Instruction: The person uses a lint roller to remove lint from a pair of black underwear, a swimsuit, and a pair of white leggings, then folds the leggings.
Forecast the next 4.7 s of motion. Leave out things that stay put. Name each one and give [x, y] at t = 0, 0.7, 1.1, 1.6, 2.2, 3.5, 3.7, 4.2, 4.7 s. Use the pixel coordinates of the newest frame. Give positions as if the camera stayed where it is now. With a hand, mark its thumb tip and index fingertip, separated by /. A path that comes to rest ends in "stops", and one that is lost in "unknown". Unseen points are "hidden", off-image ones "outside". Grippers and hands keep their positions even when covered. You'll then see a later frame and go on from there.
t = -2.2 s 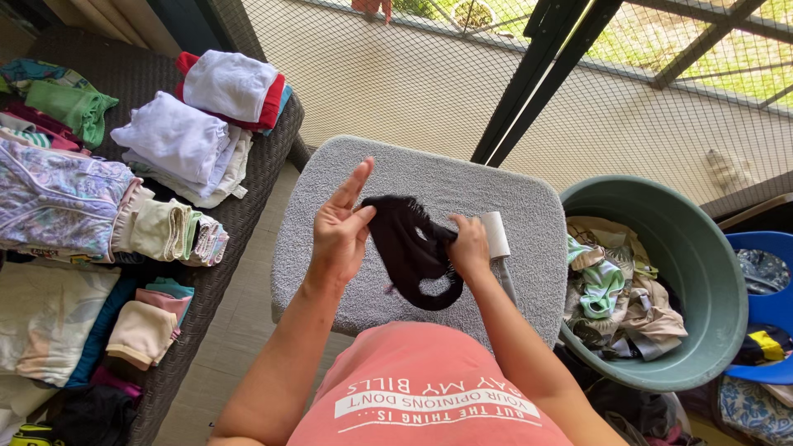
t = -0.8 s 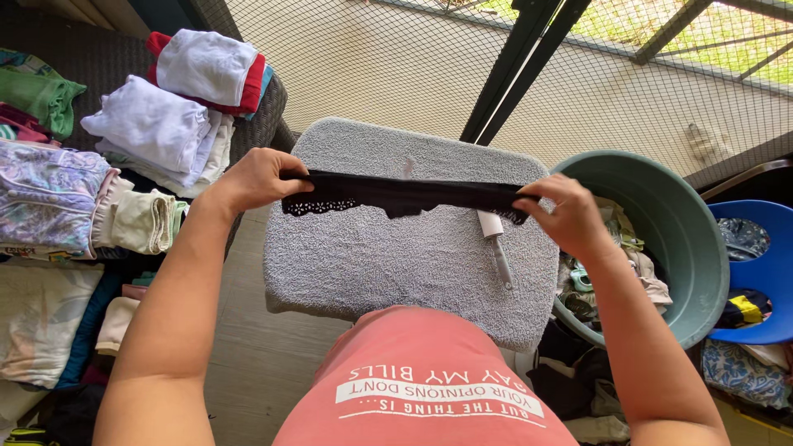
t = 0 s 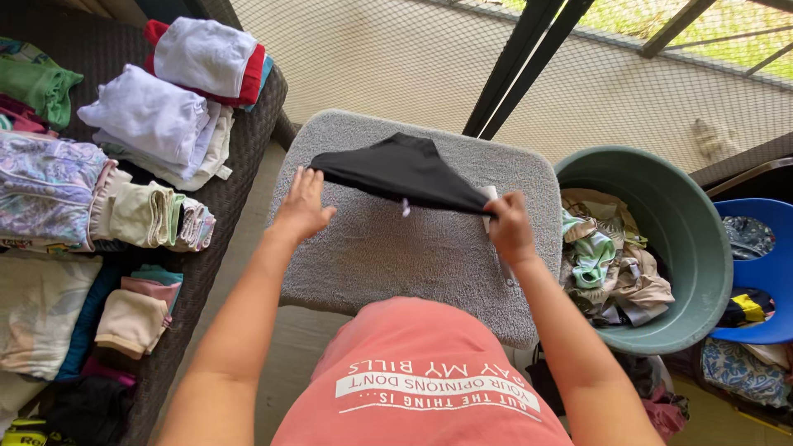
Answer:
black underwear: [399, 171] [399, 219] stops
white lint roller: [489, 196] [499, 217] [476, 211] [448, 195] [446, 182] [429, 168] [357, 221] [368, 201] [386, 194]
left hand: [333, 209]/[315, 170] [413, 289]/[433, 261] [422, 313]/[447, 268] [411, 310]/[422, 256] [404, 306]/[408, 254] [368, 293]/[362, 242] [366, 291]/[360, 241] [360, 292]/[359, 244] [359, 293]/[360, 244]
right hand: [495, 217]/[489, 206] [508, 257]/[514, 234] [497, 243]/[488, 225] [472, 225]/[468, 212] [469, 204]/[467, 202] [443, 204]/[442, 195] [399, 248]/[392, 239] [407, 230]/[399, 220] [419, 226]/[414, 215]

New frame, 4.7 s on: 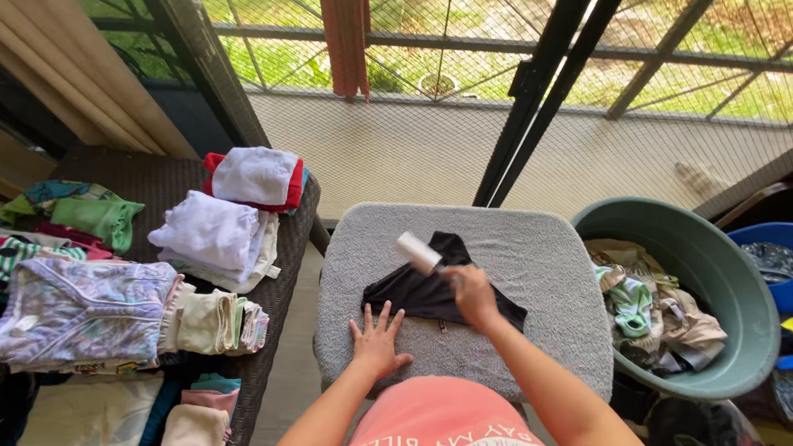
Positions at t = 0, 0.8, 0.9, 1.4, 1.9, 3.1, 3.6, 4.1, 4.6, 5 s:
black underwear: [431, 289] [440, 277] [443, 279] [470, 282] [462, 205] [429, 283] stops
white lint roller: [424, 258] [525, 272] [525, 272] [525, 272] [525, 272] [477, 240] [447, 239] [429, 254] [432, 278] [447, 264]
left hand: [410, 363]/[401, 311] [375, 285]/[366, 285] [388, 272]/[382, 269] [483, 257]/[457, 207] [385, 216]/[385, 209] [454, 372]/[450, 323] [444, 375]/[430, 321] [432, 374]/[432, 323] [431, 365]/[429, 316] [452, 357]/[442, 306]
right hand: [455, 283]/[448, 274] [522, 304]/[535, 287] [503, 287]/[519, 265] [479, 216]/[477, 205] [544, 158]/[545, 151] [494, 258]/[493, 252] [474, 252]/[465, 248] [461, 270]/[447, 263] [466, 293]/[454, 286] [483, 284]/[474, 277]

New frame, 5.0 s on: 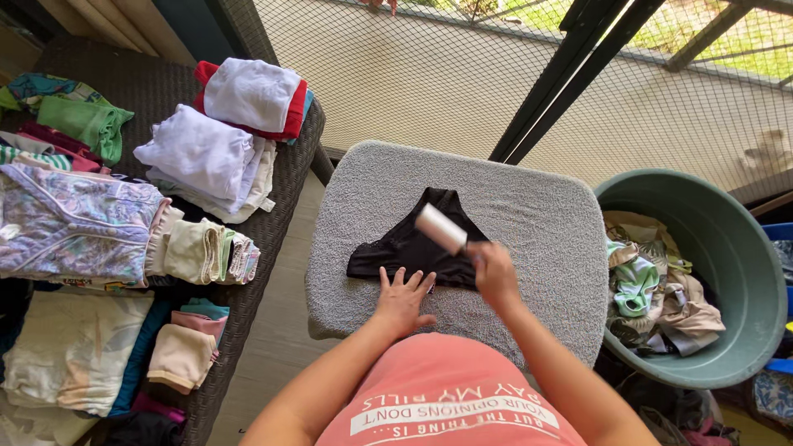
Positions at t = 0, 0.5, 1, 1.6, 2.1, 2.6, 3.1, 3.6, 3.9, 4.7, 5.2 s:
black underwear: [421, 245] [421, 245] [420, 244] [426, 259] [414, 266] [444, 268] [425, 268] [422, 262] [391, 265] [257, 346] [158, 378]
white lint roller: [446, 233] [526, 217] [535, 243] stops
left hand: [434, 325]/[433, 274] [430, 292]/[422, 258] [348, 254]/[337, 250] [346, 269]/[329, 262] [357, 275]/[357, 247] [430, 311]/[445, 266] [406, 300]/[397, 256] [379, 325]/[377, 295] [391, 308]/[405, 315] [263, 359]/[251, 347] [149, 403]/[137, 393]
right hand: [479, 258]/[471, 250] [532, 248]/[533, 237] [479, 278]/[495, 253] [452, 200]/[467, 181] [434, 259]/[439, 258] [476, 294]/[490, 277] [452, 260]/[473, 233] [407, 290]/[391, 271] [406, 266]/[415, 235] [387, 325]/[381, 310] [321, 324]/[315, 316]

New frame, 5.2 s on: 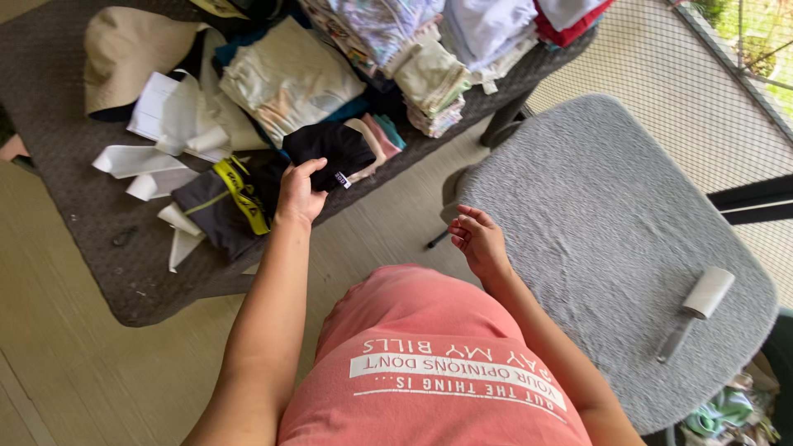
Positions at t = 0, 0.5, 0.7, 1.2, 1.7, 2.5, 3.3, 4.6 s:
black underwear: [330, 151] [287, 166] [281, 179] stops
light green swimsuit: [719, 413] [719, 413] [719, 413] [719, 413] [719, 413] outside [717, 354] [600, 319]
left hand: [320, 160]/[315, 148] [281, 165]/[242, 148] [322, 182]/[287, 139] [480, 280]/[507, 242] [568, 365]/[601, 333] outside [753, 359]/[752, 294] [615, 280]/[617, 293]
right hand: [463, 216]/[459, 207] [421, 201]/[418, 193] [427, 219]/[426, 212] [508, 324]/[509, 316] [613, 402]/[617, 397] outside [748, 348]/[730, 325] [585, 273]/[577, 261]

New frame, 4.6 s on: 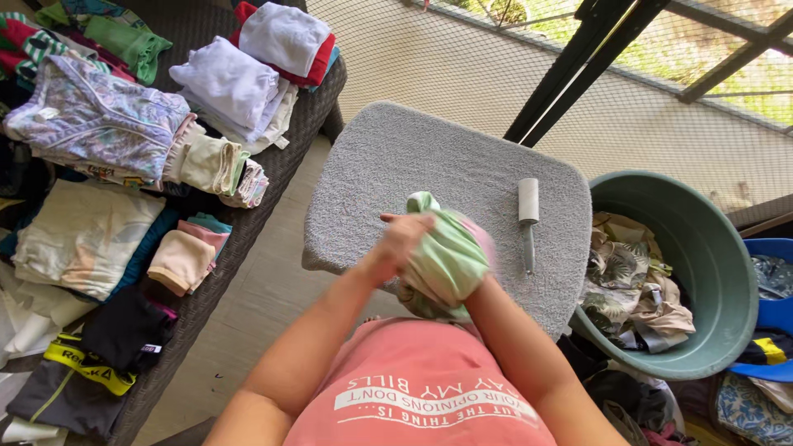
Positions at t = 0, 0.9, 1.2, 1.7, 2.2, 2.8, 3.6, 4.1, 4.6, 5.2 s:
light green swimsuit: [442, 254] [449, 225] [425, 230] [419, 257] [403, 137] [338, 168] [448, 150] [450, 167] [448, 164] [478, 203]
left hand: [426, 219]/[439, 226] [354, 192]/[376, 188] [306, 177]/[318, 180] [398, 240]/[388, 243] [343, 124]/[354, 116] [332, 126]/[343, 90] [368, 92]/[343, 60] [405, 198]/[402, 192] [394, 161]/[397, 153] [446, 181]/[454, 189]
right hand: [400, 228]/[391, 223] [568, 191]/[575, 177] [531, 241]/[533, 232] [448, 248]/[457, 235] [462, 207]/[468, 176] [353, 267]/[351, 227] [543, 168]/[544, 161] [522, 194]/[528, 198] [510, 182]/[508, 178] [521, 143]/[518, 138]

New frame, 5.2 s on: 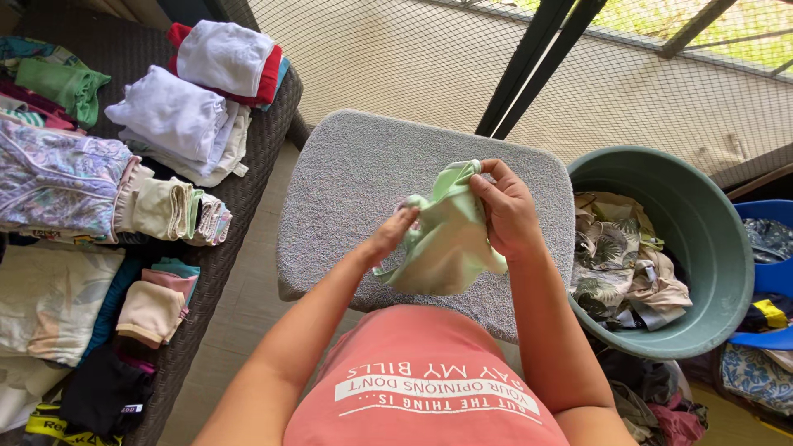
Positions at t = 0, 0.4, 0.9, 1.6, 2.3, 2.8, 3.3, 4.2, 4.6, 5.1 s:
white lint roller: [501, 206] [501, 206] [501, 206] [421, 223] [409, 254] [449, 207] [496, 196] [386, 199] [442, 186] [451, 216]
light green swimsuit: [446, 235] [454, 196] [425, 166] [420, 188] [422, 194] [418, 206] [416, 216] [407, 198] [401, 202] [402, 204]
left hand: [412, 206]/[423, 210] [385, 146]/[389, 122] [373, 213]/[373, 204] [369, 259]/[360, 253] [373, 263]/[371, 261] [372, 271]/[369, 265] [348, 267]/[348, 265] [347, 252]/[341, 252] [343, 266]/[339, 243] [340, 262]/[347, 250]
right hand: [481, 174]/[478, 167] [523, 142]/[523, 118] [480, 206]/[476, 199] [449, 255]/[446, 243] [445, 274]/[442, 268] [463, 246]/[461, 238] [498, 232]/[504, 225] [412, 220]/[408, 216] [441, 214]/[448, 216] [429, 249]/[444, 239]

